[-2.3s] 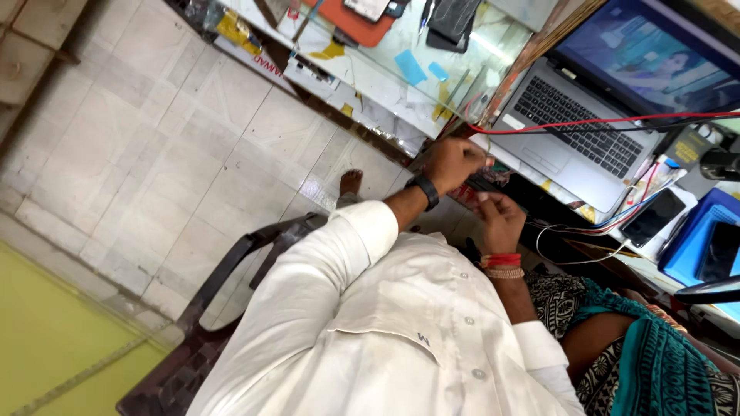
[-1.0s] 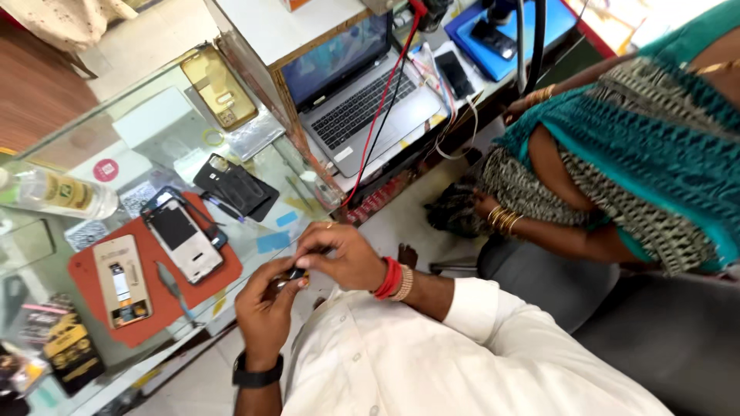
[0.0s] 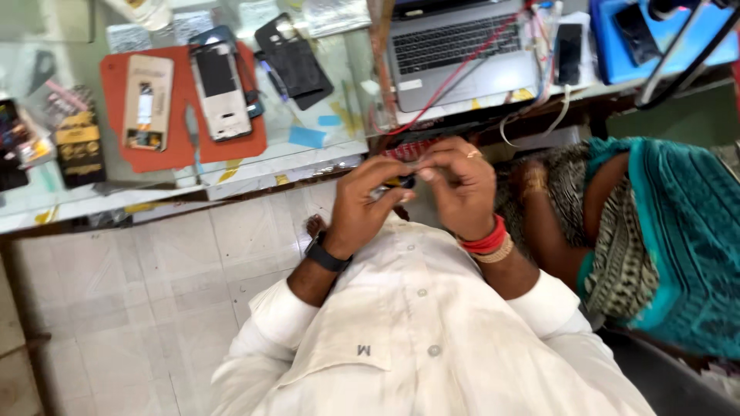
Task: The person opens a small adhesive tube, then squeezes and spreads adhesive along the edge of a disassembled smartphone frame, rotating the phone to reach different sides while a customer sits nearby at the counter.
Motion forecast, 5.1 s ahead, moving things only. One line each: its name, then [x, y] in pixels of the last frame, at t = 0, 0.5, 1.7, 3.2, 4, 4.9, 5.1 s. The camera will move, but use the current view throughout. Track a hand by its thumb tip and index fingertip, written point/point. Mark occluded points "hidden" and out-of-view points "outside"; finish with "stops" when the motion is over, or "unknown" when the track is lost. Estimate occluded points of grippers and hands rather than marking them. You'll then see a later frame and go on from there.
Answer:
crumpled rolled-up yellow adhesive tube: [399, 181] [379, 189] [279, 162] [270, 207] [192, 274] [164, 259] [151, 228]
left hand: [408, 193]/[406, 169] [389, 193]/[390, 182] [276, 163]/[267, 146] [252, 221]/[246, 191] [144, 286]/[147, 278] [134, 275]/[136, 279] [107, 264]/[114, 260]
right hand: [423, 168]/[423, 165] [408, 181]/[411, 180] [276, 199]/[282, 180] [257, 238]/[258, 231] [153, 283]/[157, 272] [108, 295]/[105, 290] [103, 261]/[109, 257]

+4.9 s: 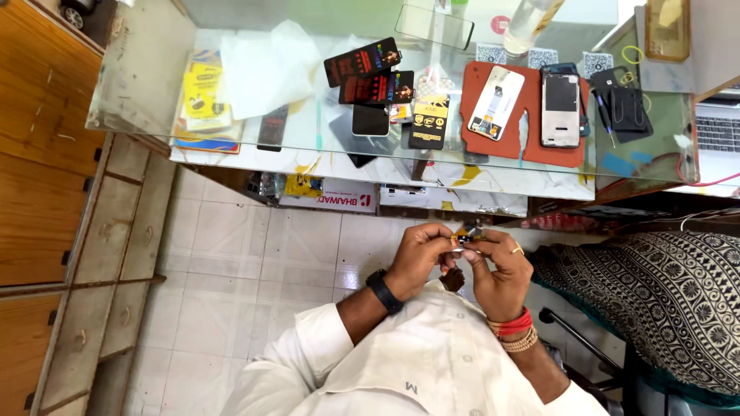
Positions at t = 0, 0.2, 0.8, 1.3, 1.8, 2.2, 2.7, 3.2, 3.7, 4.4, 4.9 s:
crumpled rolled-up yellow adhesive tube: [464, 237] [468, 203] [452, 90] [457, 89] [449, 93] stops
yellow adhesive tube with black nozzle: [399, 113] [399, 113] [408, 103] [414, 90] [445, 109] [479, 152] [521, 146] [592, 155] [603, 155] [559, 156] [618, 126]
small white tube cap: hidden hidden hidden hidden [458, 74] [499, 131] [538, 119] [601, 123] [583, 133] [517, 99] [457, 111]
left hand: [452, 241]/[455, 245] [454, 221]/[454, 219] [404, 116]/[406, 112] [409, 105]/[402, 95] [433, 128]/[441, 135] [464, 168]/[474, 156] [504, 172]/[503, 174] [572, 186]/[576, 180] [593, 177]/[587, 172] [522, 93]/[510, 101] [455, 114]/[459, 106]
right hand: [465, 249]/[472, 243] [468, 215]/[478, 213] [450, 91]/[463, 85] [424, 106]/[424, 92] [443, 131]/[446, 126] [468, 169]/[472, 169] [521, 165]/[548, 165] [594, 179]/[599, 170] [615, 168]/[602, 155] [571, 165]/[563, 160] [628, 137]/[619, 132]

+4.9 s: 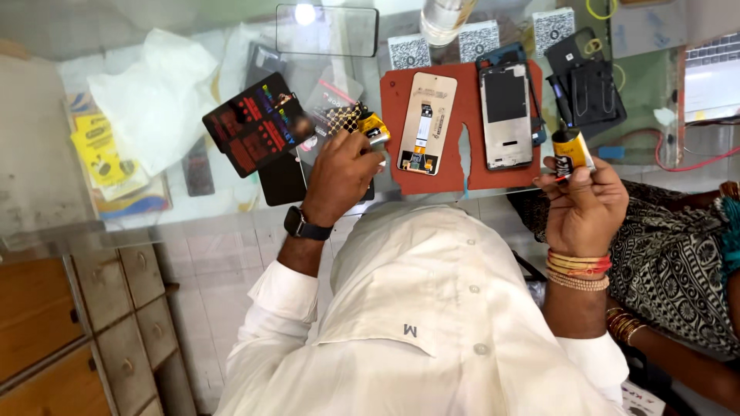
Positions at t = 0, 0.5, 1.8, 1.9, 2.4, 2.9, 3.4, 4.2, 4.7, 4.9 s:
yellow adhesive tube with black nozzle: [570, 153] [574, 133] [601, 138] [589, 140] [482, 143] [467, 136] [462, 138] [463, 134] [469, 132] [469, 132]
black and silver smartphone frame: [506, 116] [506, 116] [471, 140] [472, 143] [469, 160] [461, 155] [465, 155] [471, 153] stops
left hand: [379, 169]/[381, 160] [478, 152]/[469, 116] [425, 89]/[469, 81] [417, 89]/[472, 83] [411, 99]/[489, 87] [404, 91]/[487, 81] [412, 90]/[493, 85] [417, 90]/[497, 80] stops
right hand: [581, 168]/[574, 153] [584, 153]/[577, 139] [617, 153]/[607, 138] [602, 162]/[601, 145] [503, 160]/[512, 141] [489, 154]/[495, 135] [485, 155]/[490, 136] [485, 148]/[489, 135] [492, 144]/[498, 134] [493, 146]/[498, 134]

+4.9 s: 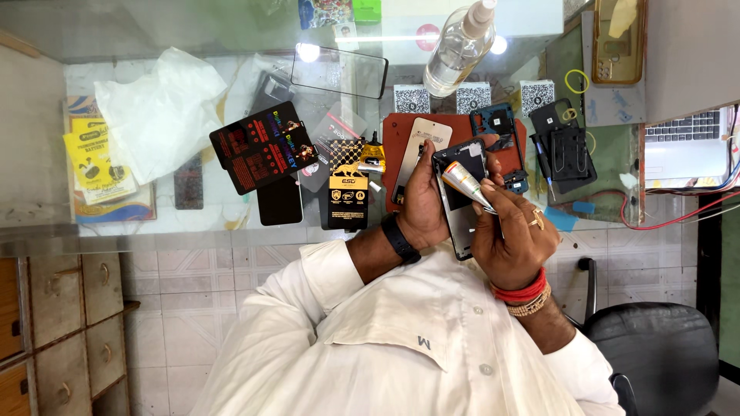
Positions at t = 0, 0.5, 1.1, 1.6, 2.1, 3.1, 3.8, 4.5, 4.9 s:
yellow adhesive tube with black nozzle: [462, 180] [467, 181] [474, 179] [479, 178] [481, 180] [479, 186] [478, 187] [480, 192] [479, 197]
black and silver smartphone frame: [466, 200] [469, 201] [473, 199] [474, 199] [476, 198] stops
left hand: [422, 138]/[493, 138] [425, 140]/[496, 141] [430, 138]/[498, 139] [433, 138]/[498, 139] [434, 140]/[500, 139] [434, 141]/[507, 146] [439, 135]/[513, 145] [445, 132]/[517, 149] [445, 131]/[518, 147]
right hand: [483, 195]/[488, 186] [489, 196]/[495, 187] [494, 194]/[501, 184] [499, 196]/[507, 184] [500, 198]/[508, 187] [500, 204]/[506, 190] [497, 205]/[503, 193] [498, 211]/[503, 200] [498, 212]/[503, 204]

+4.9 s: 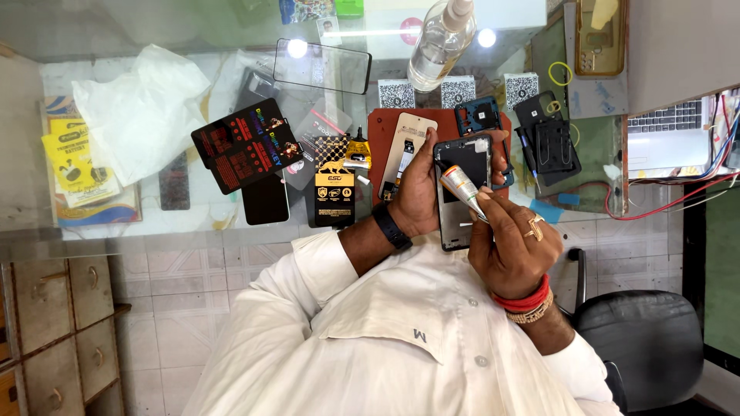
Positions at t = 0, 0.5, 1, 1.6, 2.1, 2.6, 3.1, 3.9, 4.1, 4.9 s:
yellow adhesive tube with black nozzle: [460, 187] [460, 191] [460, 195] [459, 199] [462, 203] [460, 203] [459, 208] [464, 217] [465, 218] [467, 224]
black and silver smartphone frame: [465, 192] [465, 190] [465, 186] [464, 181] [467, 176] [463, 167] [462, 163] [461, 156] [463, 154] [463, 144]
left hand: [426, 123]/[499, 137] [425, 121]/[501, 134] [423, 118]/[500, 130] [419, 114]/[499, 123] [418, 107]/[500, 113] [413, 100]/[497, 105] [410, 97]/[496, 99] [407, 91]/[496, 90] [411, 89]/[500, 87] [412, 77]/[503, 75]
right hand: [481, 202]/[484, 193] [484, 206]/[483, 200] [492, 217]/[483, 203] [484, 218]/[482, 209] [486, 217]/[485, 213] [485, 219]/[485, 213] [482, 222]/[484, 218] [489, 232]/[486, 225] [495, 235]/[489, 224] [498, 241]/[490, 230]

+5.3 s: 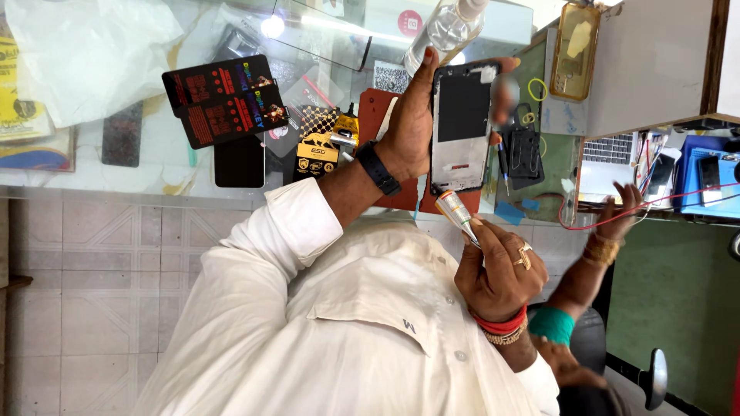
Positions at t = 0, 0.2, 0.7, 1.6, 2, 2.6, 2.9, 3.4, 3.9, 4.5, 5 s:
yellow adhesive tube with black nozzle: [454, 210] [454, 211] [449, 215] [447, 211] [454, 212] [462, 211] [463, 207] [466, 205] [470, 209] [480, 205] [478, 205]
black and silver smartphone frame: [461, 129] [463, 128] [465, 128] [473, 144] [477, 145] [481, 142] [481, 138] [480, 133] stops
left hand: [426, 51]/[508, 69] [428, 50]/[510, 69] [440, 49]/[518, 76] [497, 66]/[534, 125] [501, 68]/[538, 126] [508, 62]/[540, 122] [508, 57]/[539, 117] [506, 53]/[541, 112] [504, 54]/[545, 102] [494, 53]/[542, 91] [496, 56]/[544, 95]
right hand: [481, 232]/[478, 219] [480, 233]/[478, 221] [474, 233]/[473, 224] [480, 213]/[473, 211] [486, 216]/[480, 213] [495, 215]/[489, 213] [497, 212]/[489, 210] [497, 210]/[493, 207] [505, 218]/[496, 211] [503, 208]/[507, 208] [502, 210]/[504, 207]

